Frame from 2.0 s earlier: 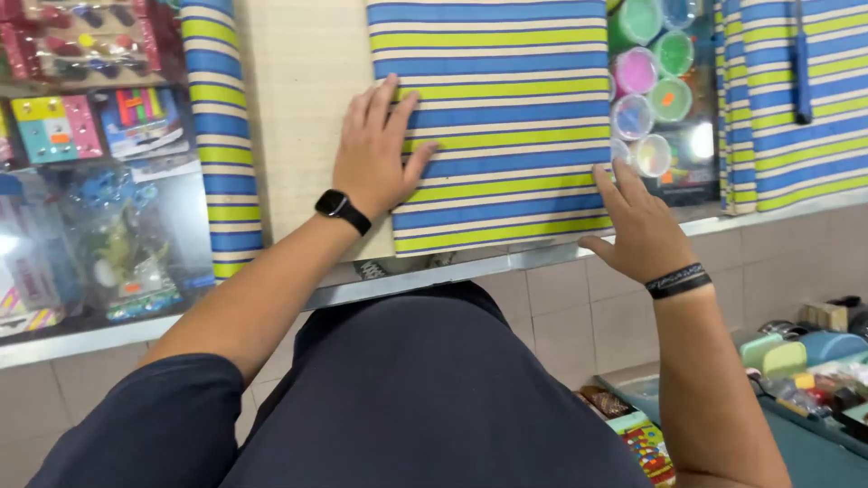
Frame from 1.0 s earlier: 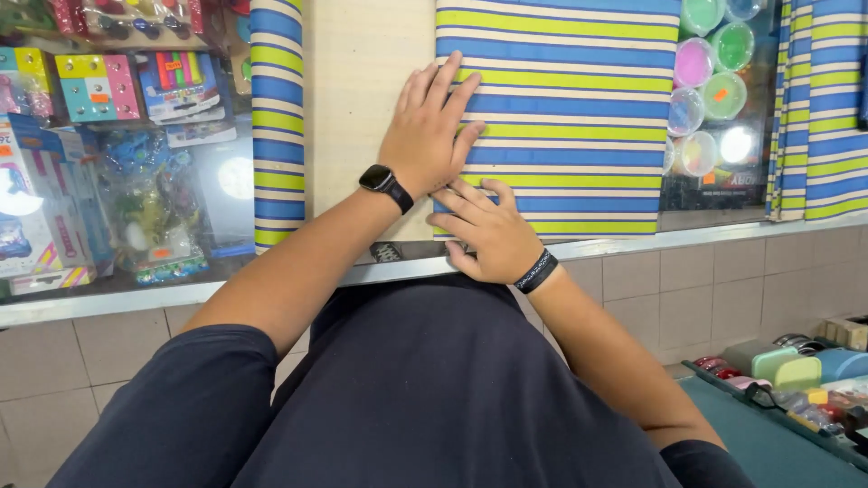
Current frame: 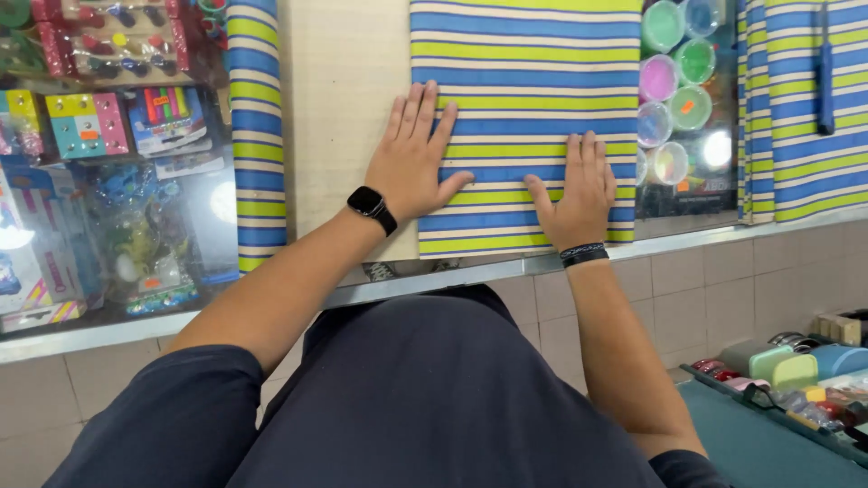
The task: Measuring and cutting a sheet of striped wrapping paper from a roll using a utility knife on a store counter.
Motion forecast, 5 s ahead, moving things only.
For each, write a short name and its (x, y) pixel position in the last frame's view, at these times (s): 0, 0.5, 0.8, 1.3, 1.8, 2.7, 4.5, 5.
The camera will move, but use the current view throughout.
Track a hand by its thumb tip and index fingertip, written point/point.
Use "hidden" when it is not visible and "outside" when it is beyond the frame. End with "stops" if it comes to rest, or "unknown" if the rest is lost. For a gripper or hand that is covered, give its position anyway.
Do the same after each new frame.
striped wrapping paper sheet: (525, 115) (515, 109) (513, 104) (507, 105) (510, 104) (519, 95) (523, 76) (526, 85)
left hand: (476, 176)/(455, 101) (479, 172)/(452, 102) (481, 171)/(456, 99) (519, 148)/(532, 96) (606, 117)/(628, 81) (656, 53)/(653, 8) unknown
right hand: (530, 175)/(573, 136) (572, 134)/(625, 104) (570, 112)/(623, 84) (584, 116)/(610, 80) (580, 144)/(628, 99) (611, 216)/(645, 160) (624, 90)/(619, 31) (655, 231)/(640, 165)

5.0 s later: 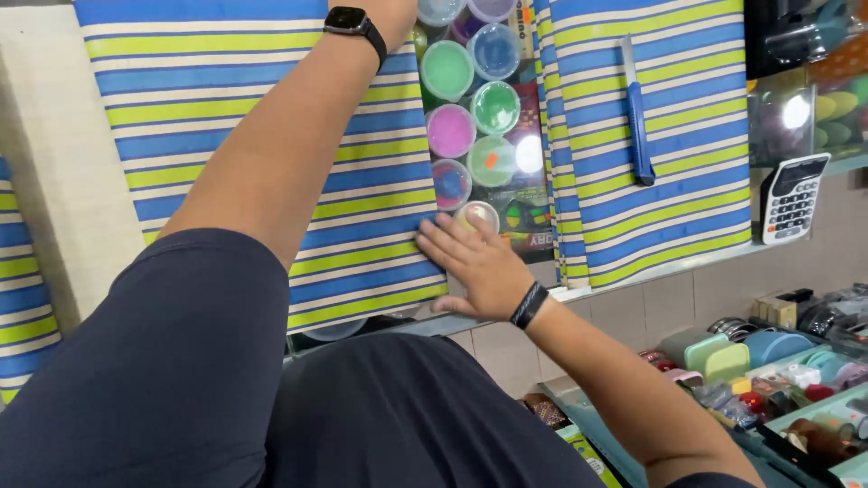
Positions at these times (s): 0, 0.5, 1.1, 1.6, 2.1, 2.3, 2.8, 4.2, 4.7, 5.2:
striped wrapping paper sheet: (269, 152) (268, 162) (278, 159) (271, 155) (290, 160) (290, 160) (301, 170) (366, 162) (359, 157) (238, 198)
roll of striped wrapping paper: (19, 271) (19, 271) (19, 271) (19, 271) (19, 271) (19, 271) outside outside outside outside
right hand: (431, 315)/(416, 238) (435, 335)/(430, 286) (434, 333)/(430, 285) (443, 335)/(432, 301) (471, 281)/(470, 243) (458, 210)/(455, 179) (415, 145)/(428, 158) (497, 102)/(526, 122) unknown

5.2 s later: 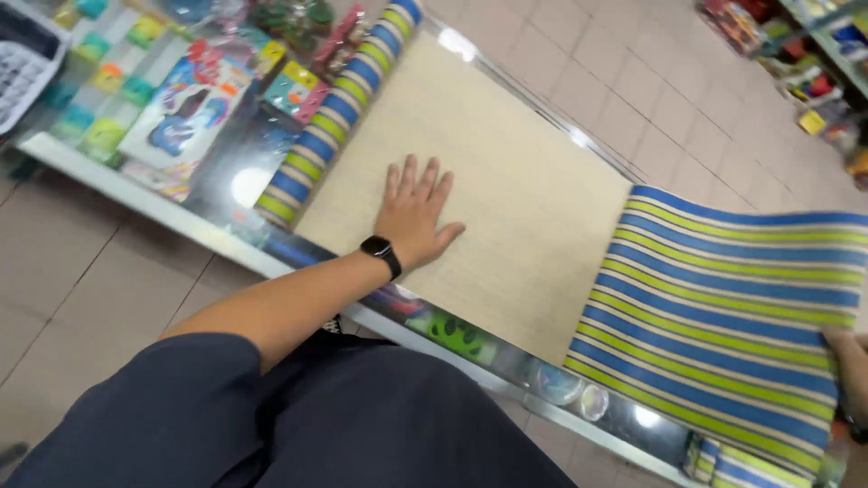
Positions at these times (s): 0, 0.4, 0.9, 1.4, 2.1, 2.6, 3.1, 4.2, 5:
striped wrapping paper sheet: (719, 319) (690, 283) (587, 206) (537, 228) (543, 237) (548, 238) (546, 243) (545, 237) (549, 243)
left hand: (464, 226)/(449, 174) (485, 256)/(478, 214) (458, 226)/(452, 188) (460, 214)/(465, 183) (476, 233)/(483, 185) (480, 241)/(485, 187) (479, 242)/(485, 188) (479, 245)/(484, 190) (499, 271)/(502, 211)
right hand: (832, 331)/(845, 354) (784, 270)/(791, 304) (546, 197)/(556, 206) (492, 217)/(503, 228) (427, 299)/(420, 272) (422, 305)/(417, 274) (422, 306)/(417, 276) (551, 287)/(596, 284) (553, 306)/(602, 291)

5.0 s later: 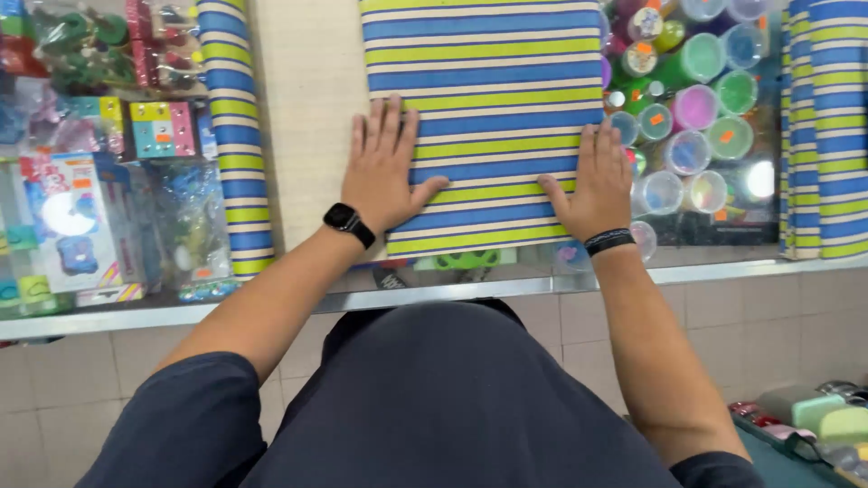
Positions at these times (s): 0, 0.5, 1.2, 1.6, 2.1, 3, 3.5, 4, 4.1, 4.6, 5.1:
striped wrapping paper sheet: (486, 119) (490, 117) (508, 104) (520, 100) (531, 96) (550, 90) (540, 91) (522, 93) (518, 89) (548, 99) (548, 99)
left hand: (450, 184)/(417, 117) (458, 241)/(474, 177) (589, 157)/(586, 93) (616, 112)/(596, 46) (615, 18)/outside outside outside outside outside outside (474, 63)/(473, 65)
right hand: (538, 179)/(587, 127) (539, 174)/(588, 128) (540, 199)/(593, 152) (559, 237)/(601, 171) (602, 272)/(602, 223) (582, 130)/(576, 68) (626, 224)/(607, 169) (622, 272)/(606, 240) (622, 273)/(606, 242) (783, 186)/(780, 172) outside

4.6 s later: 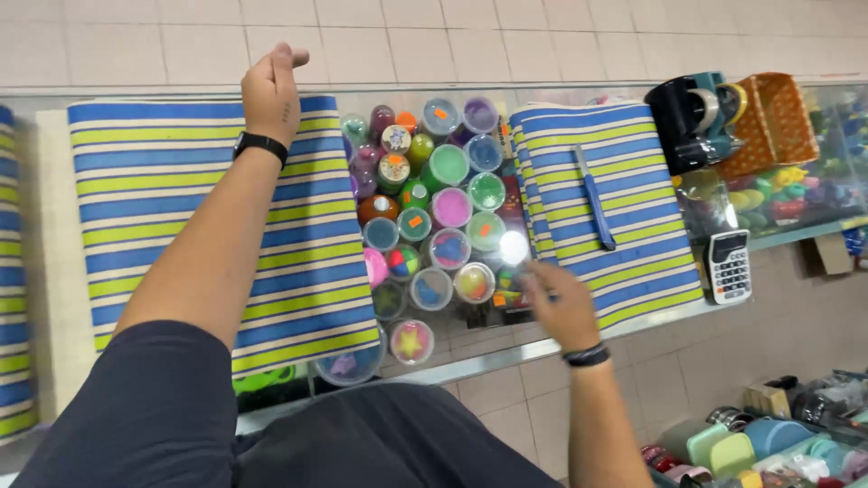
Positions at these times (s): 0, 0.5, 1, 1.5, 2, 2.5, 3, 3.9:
striped wrapping paper sheet: (220, 237) (220, 237) (208, 260) (173, 307) (165, 302) (204, 272) (234, 255) (260, 250)
roll of striped wrapping paper: (14, 271) (14, 271) outside (34, 252) stops
blue utility knife: (594, 199) (603, 184) (443, 305) (262, 425) (355, 388) (401, 369) (408, 360) (405, 320)
left hand: (284, 49)/(311, 58) (166, 199)/(183, 196) (119, 247)/(84, 219) (93, 295)/(127, 265) (86, 294)/(127, 265) (280, 320)/(274, 282) (394, 321)/(383, 263) (387, 321)/(384, 265)
right hand: (525, 283)/(524, 268) (604, 211)/(617, 203) (447, 329)/(448, 298) (277, 451)/(281, 421) (349, 410)/(366, 385) (401, 390)/(414, 370) (417, 382)/(425, 362) (424, 339)/(426, 317)

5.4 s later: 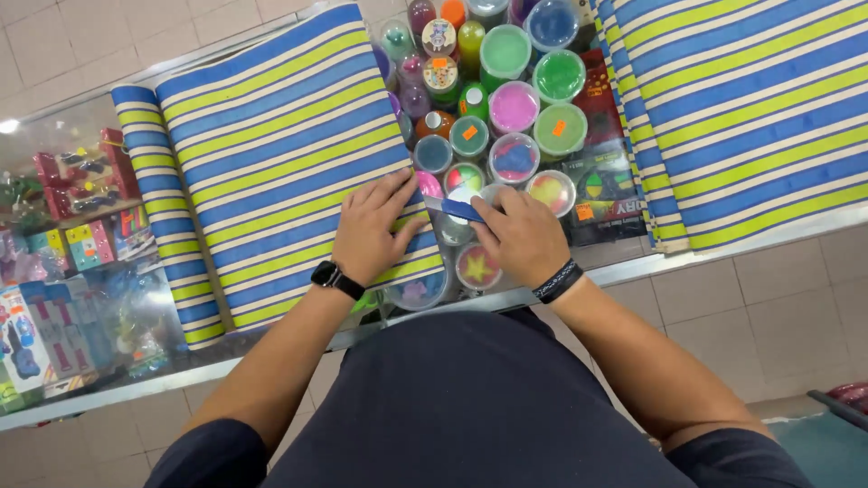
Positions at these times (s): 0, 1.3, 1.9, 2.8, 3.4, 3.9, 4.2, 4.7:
striped wrapping paper sheet: (298, 169) (301, 161) (301, 158) (299, 153) stops
blue utility knife: (456, 209) (435, 170) (436, 157) (428, 139) (432, 132) (416, 114) (424, 114) (410, 99)
left hand: (427, 220)/(420, 179) (422, 193)/(405, 133) (418, 173)/(404, 128) (417, 163)/(399, 107) (420, 171)/(391, 86) (417, 176)/(385, 74) (409, 149)/(387, 73) (408, 152)/(378, 58)
right hand: (476, 223)/(472, 200) (452, 180)/(451, 161) (453, 169)/(452, 149) (445, 150)/(444, 129) (453, 142)/(448, 121) (432, 127)/(431, 104) (444, 127)/(444, 102) (428, 112)/(428, 88)

